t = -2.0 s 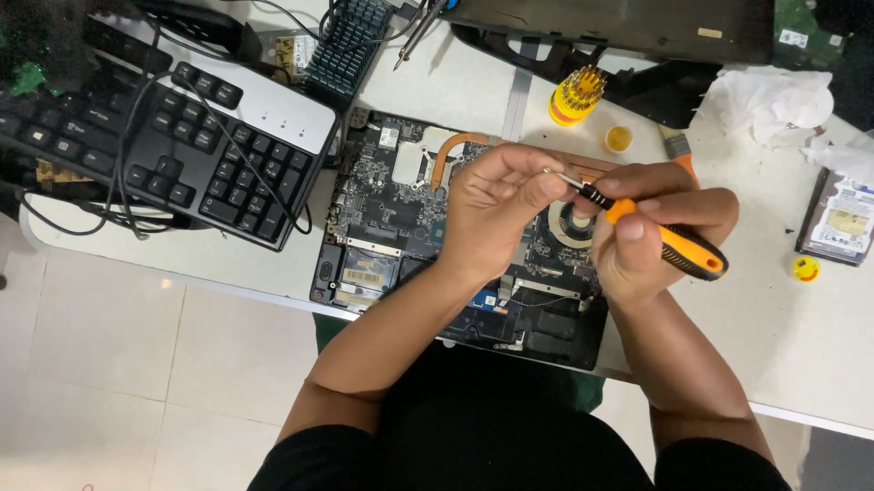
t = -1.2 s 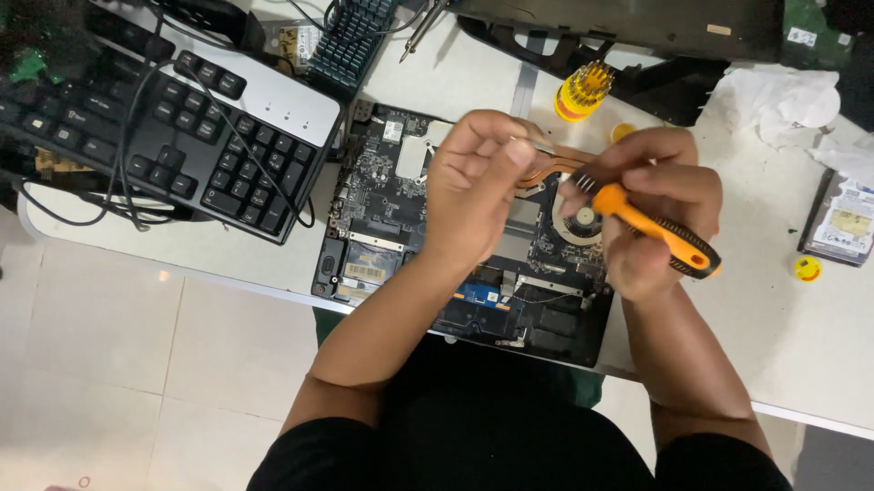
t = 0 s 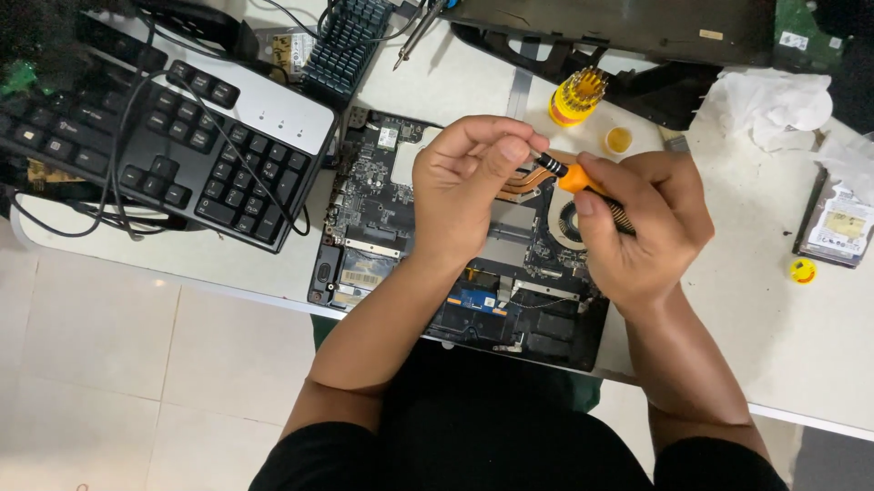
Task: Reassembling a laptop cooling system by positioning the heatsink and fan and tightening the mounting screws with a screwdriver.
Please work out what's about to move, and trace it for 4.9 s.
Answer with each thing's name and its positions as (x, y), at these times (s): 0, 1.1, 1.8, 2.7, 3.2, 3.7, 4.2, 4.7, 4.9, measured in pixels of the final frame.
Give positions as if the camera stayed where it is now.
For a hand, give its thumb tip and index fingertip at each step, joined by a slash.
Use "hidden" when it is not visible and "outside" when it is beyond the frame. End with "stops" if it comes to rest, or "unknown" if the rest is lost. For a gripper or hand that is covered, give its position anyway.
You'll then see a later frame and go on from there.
orange and black screwdriver: (587, 190) (587, 180) (641, 183) (599, 201) (598, 204) (589, 212) (571, 218) (572, 214) (589, 205)
left hand: (525, 143)/(528, 129) (545, 172)/(555, 152) (527, 219)/(544, 206) (530, 223)/(541, 232) stops
right hand: (587, 190)/(589, 157) (552, 194)/(563, 156) (648, 178)/(685, 132) (598, 220)/(637, 163) (593, 224)/(636, 167) (577, 231)/(614, 183) (565, 230)/(570, 200) (553, 229)/(572, 195) (573, 217)/(606, 174)

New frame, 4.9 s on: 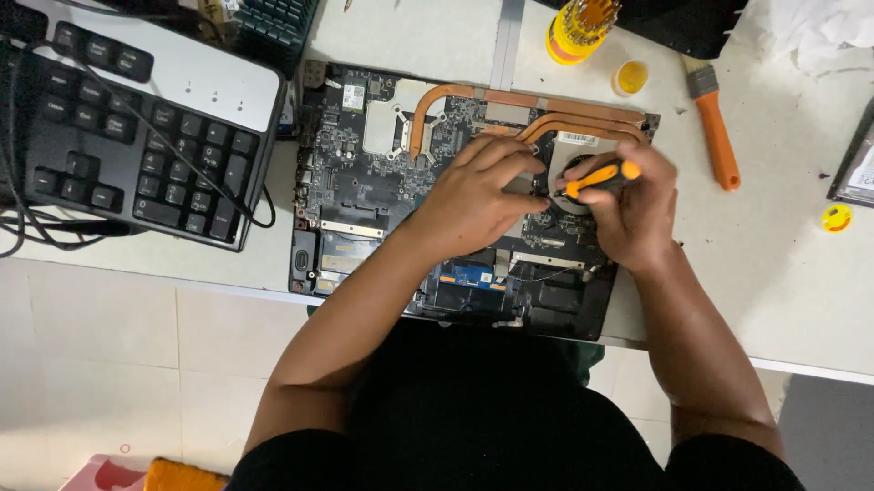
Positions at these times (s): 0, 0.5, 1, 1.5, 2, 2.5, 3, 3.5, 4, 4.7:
orange and black screwdriver: (598, 177) (697, 119) (661, 160) (687, 165) (683, 204) (663, 216) (650, 218) (643, 214) (642, 222) (651, 212)
left hand: (526, 196)/(540, 208) (551, 218)/(551, 152) (544, 210)/(554, 157) (547, 209)/(554, 158) (547, 209)/(555, 159) (550, 207)/(555, 157) (548, 207)/(556, 156) (548, 208)/(554, 157) (624, 224)/(668, 203) (679, 237)/(669, 215)
right hand: (579, 192)/(619, 139) (718, 118)/(761, 81) (653, 168)/(667, 116) (672, 183)/(721, 120) (685, 226)/(733, 173) (651, 230)/(698, 186) (634, 226)/(650, 196) (615, 221)/(652, 192) (636, 238)/(630, 197) (635, 215)/(665, 205)

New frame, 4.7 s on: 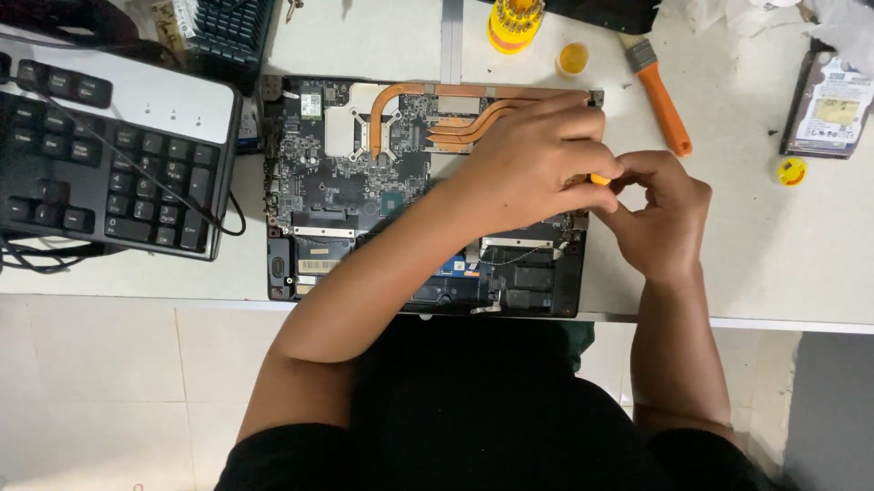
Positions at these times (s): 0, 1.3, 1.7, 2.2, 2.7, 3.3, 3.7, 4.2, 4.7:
orange and black screwdriver: (598, 179) (621, 190) (621, 179) (622, 197) (627, 204) (628, 207) (629, 209) (637, 209) (638, 210)
left hand: (621, 197)/(608, 177) (630, 203)/(609, 185) (616, 185)/(622, 182) (619, 199)/(623, 199) (626, 205)/(631, 200) (628, 207)/(634, 202) (631, 209)/(637, 202) stops
right hand: (589, 186)/(615, 173) (601, 192)/(626, 184) (604, 192)/(641, 162) (595, 191)/(623, 185) (598, 199)/(628, 187) (601, 203)/(631, 189) (603, 200)/(630, 190) (605, 195)/(634, 186) (613, 190)/(638, 187)

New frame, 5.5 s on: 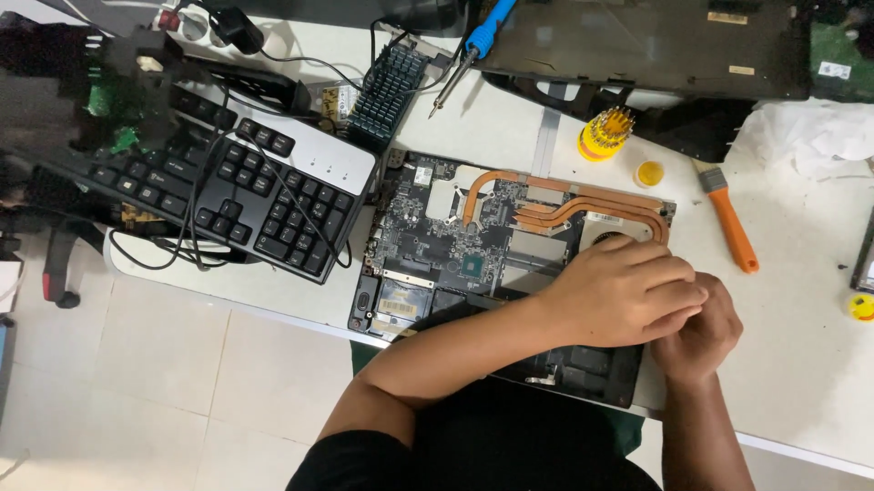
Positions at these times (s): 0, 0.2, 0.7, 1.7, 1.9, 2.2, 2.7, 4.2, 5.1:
orange and black screwdriver: (702, 307) (703, 306) (703, 304) (687, 283) (680, 286) (675, 275) (678, 274) (678, 276) (681, 283)
left hand: (695, 299)/(689, 299) (690, 297)/(686, 300) (713, 305)/(680, 301) (689, 288)/(692, 278) (695, 297)/(690, 276) (676, 282)/(703, 260) (692, 282)/(709, 253) (630, 267)/(627, 268) (629, 270)/(626, 275)
right hand: (678, 287)/(674, 282) (676, 291)/(672, 289) (666, 292)/(699, 288) (664, 287)/(674, 268) (651, 280)/(675, 271) (655, 286)/(701, 263) (666, 284)/(703, 266) (677, 288)/(723, 260) (668, 293)/(721, 281)

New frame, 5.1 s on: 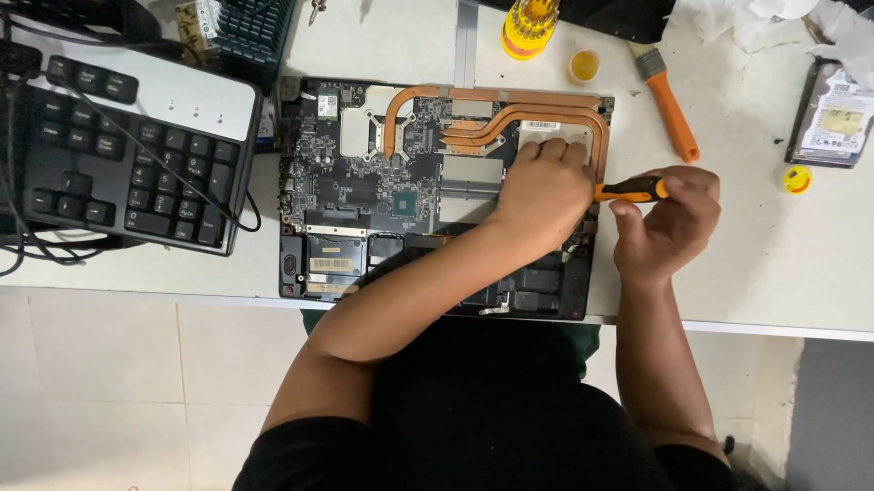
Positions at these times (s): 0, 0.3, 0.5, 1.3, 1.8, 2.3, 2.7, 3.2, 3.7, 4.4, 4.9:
orange and black screwdriver: (631, 190) (632, 183) (628, 185) (619, 193) (622, 198) (624, 202) (643, 191) (656, 187) (682, 189) (682, 179) (681, 178)
left hand: (578, 184)/(575, 190) (569, 187)/(578, 180) (560, 190)/(572, 186) (567, 188)/(567, 195) (563, 192)/(564, 199) (552, 197)/(579, 192) (557, 196)/(577, 191) (561, 202)/(580, 188) (578, 198)/(578, 197) (494, 73)/(506, 63) (474, 71)/(500, 58)
right hand: (619, 202)/(671, 180) (639, 202)/(677, 175) (624, 195)/(671, 178) (636, 214)/(649, 186) (641, 220)/(652, 192) (648, 222)/(654, 201) (670, 206)/(692, 181) (690, 199)/(710, 174) (720, 208)/(756, 180) (718, 197)/(750, 168) (717, 195)/(753, 166)

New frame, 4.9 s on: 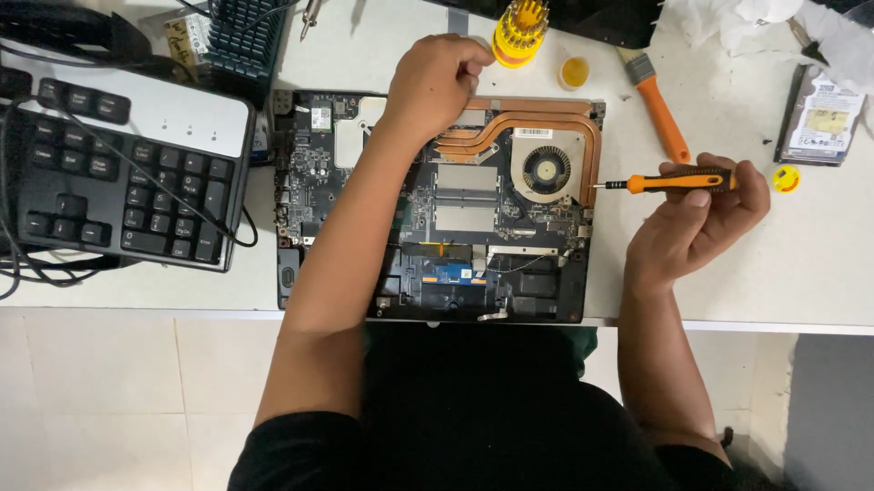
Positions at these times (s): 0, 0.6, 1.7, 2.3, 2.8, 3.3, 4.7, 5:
orange and black screwdriver: (672, 181) (672, 182) (668, 183) (662, 180) (665, 182) (668, 183) (625, 189) (679, 139)
left hand: (464, 77)/(490, 64) (466, 77)/(494, 73) (497, 91)/(486, 83) (483, 97)/(500, 78) (464, 100)/(499, 99) (456, 99)/(497, 95) (512, 208)/(521, 164) (515, 205)/(524, 169)
right hand: (708, 198)/(742, 169) (708, 197)/(740, 169) (703, 197)/(730, 168) (696, 192)/(724, 167) (698, 194)/(727, 169) (703, 195)/(728, 169) (641, 201)/(675, 178) (678, 159)/(734, 118)

